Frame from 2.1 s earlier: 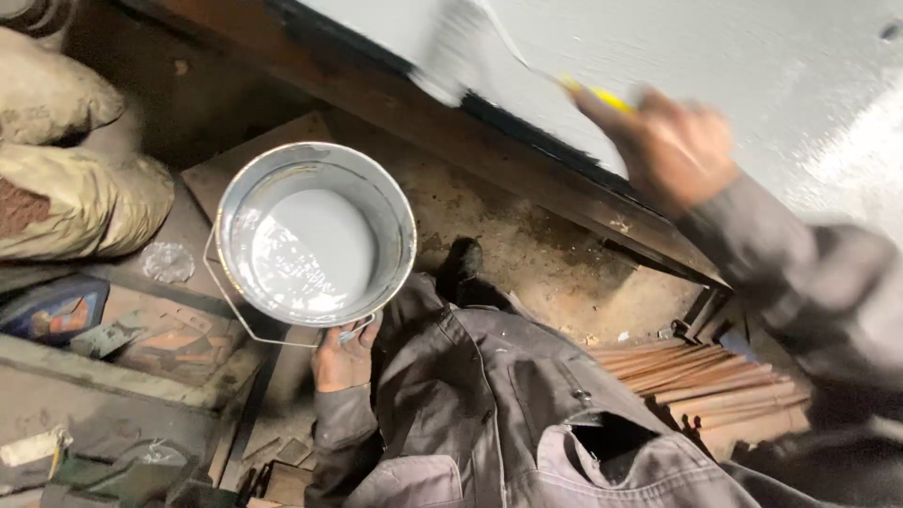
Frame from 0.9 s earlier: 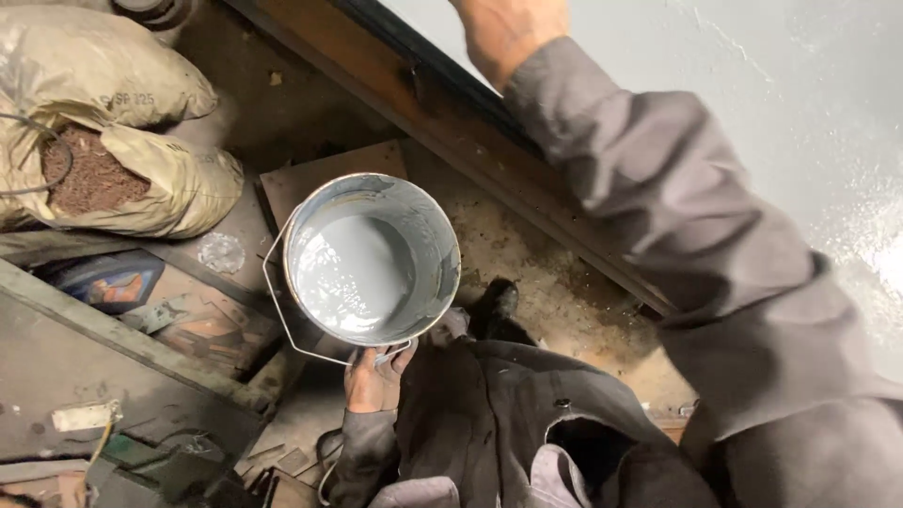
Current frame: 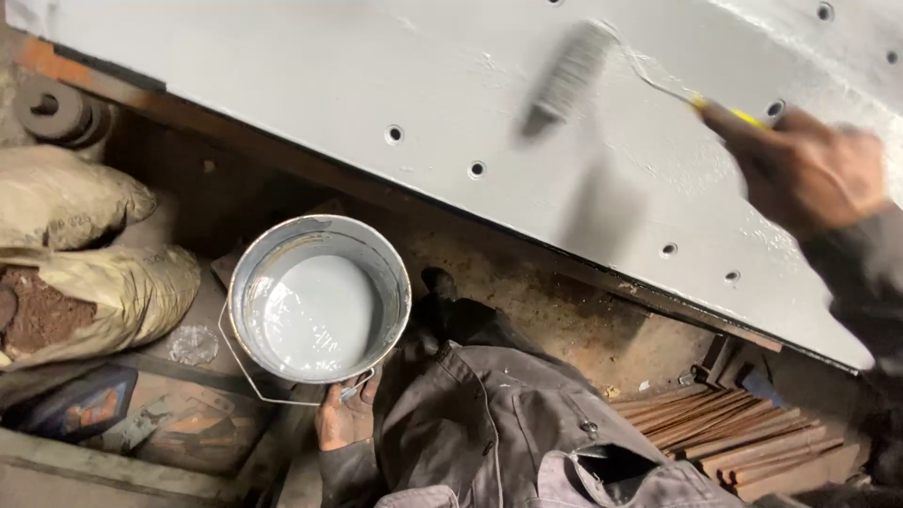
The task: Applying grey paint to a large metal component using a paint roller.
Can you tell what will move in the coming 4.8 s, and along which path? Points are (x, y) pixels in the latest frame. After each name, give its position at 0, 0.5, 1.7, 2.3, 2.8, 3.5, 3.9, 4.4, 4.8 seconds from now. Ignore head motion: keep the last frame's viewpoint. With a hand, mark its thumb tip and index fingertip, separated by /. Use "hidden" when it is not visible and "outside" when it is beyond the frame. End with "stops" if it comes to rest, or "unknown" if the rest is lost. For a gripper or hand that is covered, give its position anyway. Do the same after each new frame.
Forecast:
metal paint bucket: (319, 301) (321, 295) (350, 293) (353, 320) (374, 316) (350, 325) (346, 330) (343, 324) (362, 321)
paint roller with yellow handle: (638, 87) hidden (419, 289) (351, 347) (424, 310) (430, 319) (420, 338) (422, 332) (421, 328)
left hand: (336, 382)/(343, 356) (346, 373)/(351, 350) (368, 386)/(368, 364) (364, 410)/(357, 393) (375, 406)/(377, 385) (358, 412)/(360, 386) (356, 416)/(355, 390) (364, 412)/(360, 384) (376, 405)/(379, 382)
right hand: (733, 145)/(705, 111) (518, 42)/(512, 39) (548, 282)/(491, 274) (432, 319)/(389, 318) (528, 341)/(484, 310) (544, 328)/(490, 305) (522, 345)/(484, 319) (515, 346)/(484, 319) (524, 343)/(499, 323)

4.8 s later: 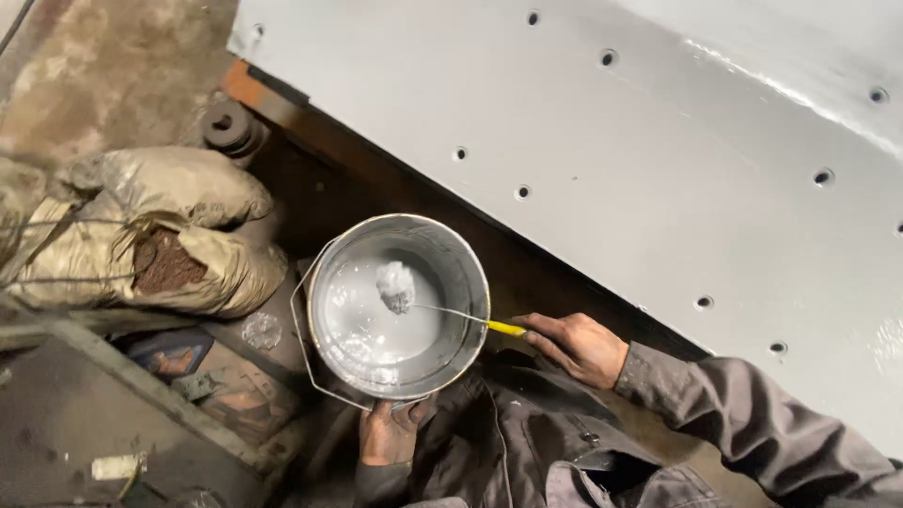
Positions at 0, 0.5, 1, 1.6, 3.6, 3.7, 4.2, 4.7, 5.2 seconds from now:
metal paint bucket: (398, 308) (402, 307) (413, 314) (373, 296) (247, 285) (241, 291) (203, 261) (56, 176) (44, 94)
paint roller with yellow handle: (440, 306) (442, 296) (455, 298) (628, 185) (714, 66) (630, 14) outside (570, 20) (580, 9)
left hand: (390, 383)/(399, 368) (402, 389)/(413, 369) (405, 392)/(415, 375) (379, 380)/(389, 360) (276, 368)/(293, 354) (268, 365)/(286, 350) (167, 371)/(189, 356) outside/(30, 297) (12, 167)/(100, 187)
right hand: (528, 342)/(510, 321) (544, 335)/(513, 302) (537, 329)/(516, 299) (726, 272)/(722, 241) (789, 137)/(781, 109) (710, 68)/(683, 39) outside (651, 72)/(623, 51) (654, 61)/(635, 41)

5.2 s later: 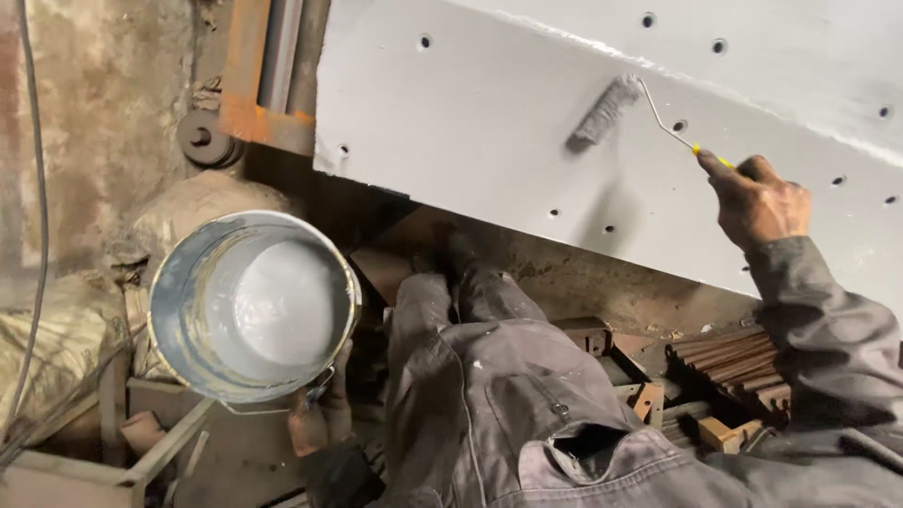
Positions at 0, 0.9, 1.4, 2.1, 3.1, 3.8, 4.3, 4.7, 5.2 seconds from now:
metal paint bucket: (254, 308) (58, 257) (77, 253) (76, 258) (50, 261) (77, 280) (168, 244) (165, 216) (171, 71)
paint roller with yellow handle: (649, 119) (392, 170) (343, 164) (373, 89) (386, 184) (516, 202) (406, 174) (539, 217) (614, 272)
left hand: (291, 375)/(320, 349) (180, 362)/(203, 337) (161, 368)/(187, 347) (162, 364)/(194, 345) (179, 366)/(192, 345) (212, 379)/(224, 358) (237, 356)/(250, 337) (232, 319)/(245, 305) (224, 164)/(238, 158)
right hand: (721, 177)/(703, 157) (375, 226)/(375, 231) (319, 217)/(331, 218) (348, 154)/(350, 152) (426, 227)/(442, 229) (559, 248)/(572, 248) (455, 210)/(471, 215) (580, 274)/(590, 264) (582, 351)/(581, 350)

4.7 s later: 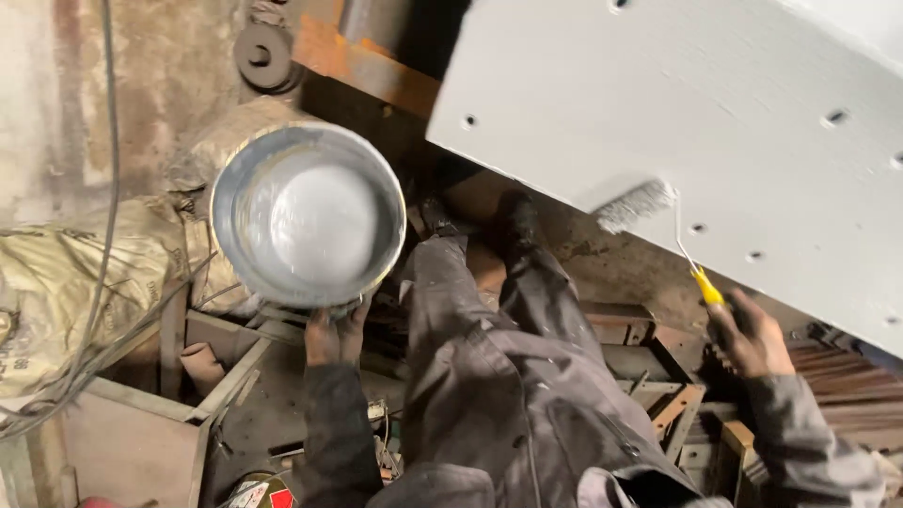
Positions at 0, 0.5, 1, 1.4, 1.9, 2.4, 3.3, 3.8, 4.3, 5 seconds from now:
metal paint bucket: (308, 214) outside (298, 19) (296, 29) (296, 43) (296, 43) hidden hidden hidden hidden
paint roller with yellow handle: (670, 230) (736, 303) (673, 304) (672, 288) (676, 257) (691, 248) (692, 225) (684, 217) (666, 208) (673, 208)
left hand: (321, 295)/(330, 278) (304, 104)/(318, 98) (317, 105)/(333, 99) (309, 117)/(323, 106) (284, 131)/(299, 126) (385, 163)/(387, 160) (500, 174)/(455, 161) (515, 177)/(489, 180) (521, 186)/(499, 177) (505, 184)/(493, 171)
right hand: (712, 308)/(722, 295) (682, 381)/(678, 378) (631, 368)/(624, 367) (630, 354)/(625, 351) (644, 329)/(629, 328) (662, 320)/(645, 319) (694, 300)/(682, 300) (691, 292)/(677, 292) (680, 283)/(669, 283) (682, 287)/(672, 286)

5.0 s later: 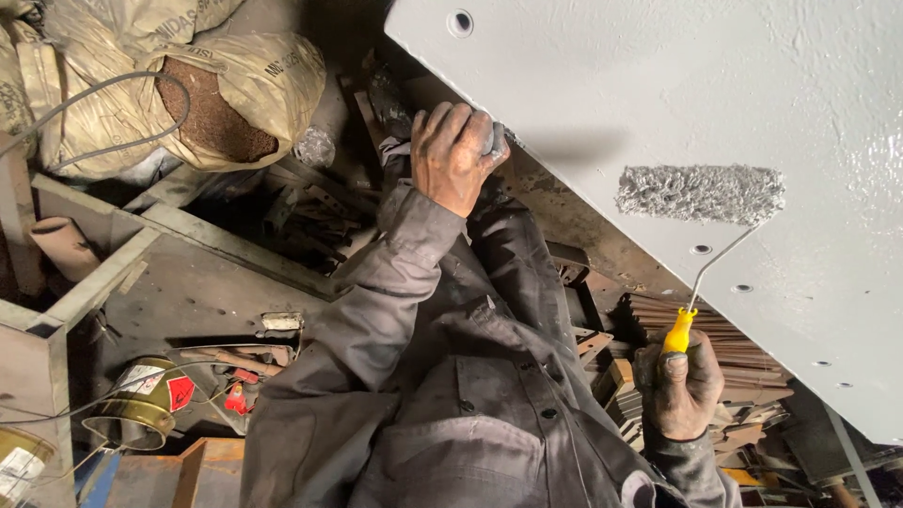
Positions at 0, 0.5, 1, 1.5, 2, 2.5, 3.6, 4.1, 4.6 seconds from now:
paint roller with yellow handle: (703, 248) (704, 258) (693, 237) (705, 228) (701, 231) (675, 234) (689, 227) (690, 224) (680, 220)
left hand: (495, 145)/(483, 126) (485, 118)/(471, 102) (343, 94)/(331, 98) (483, 139)/(455, 134) (476, 115)/(461, 117) (344, 122)/(345, 115) (371, 126)/(366, 126) (475, 109)/(451, 103) (465, 115)/(446, 98)
right hand: (677, 356)/(660, 339) (674, 366)/(663, 347) (663, 353)/(653, 337) (671, 344)/(664, 322) (670, 342)/(662, 321) (657, 338)/(650, 319) (663, 337)/(661, 318) (665, 333)/(664, 314) (657, 327)/(656, 309)

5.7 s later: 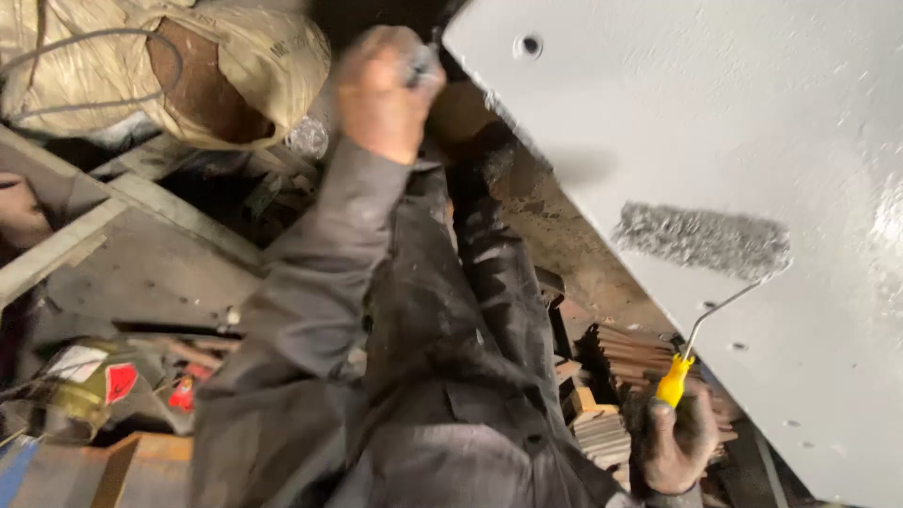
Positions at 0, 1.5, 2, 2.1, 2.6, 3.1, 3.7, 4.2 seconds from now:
paint roller with yellow handle: (703, 294) (672, 264) (661, 262) (659, 261) (654, 255) (655, 259) (645, 247) (635, 255)
left hand: (431, 67)/(415, 63) (486, 115)/(473, 109) (433, 90)/(439, 94) (429, 95)/(430, 95) (480, 115)/(459, 93) (475, 107)/(460, 79) (440, 100)/(430, 90) (408, 61)/(410, 58)
right hand: (659, 405)/(660, 385) (651, 373)/(648, 349) (642, 366)/(640, 345) (639, 364)/(638, 343) (637, 361)/(638, 344) (637, 366)/(643, 347) (626, 355)/(625, 337) (623, 359)/(622, 339)

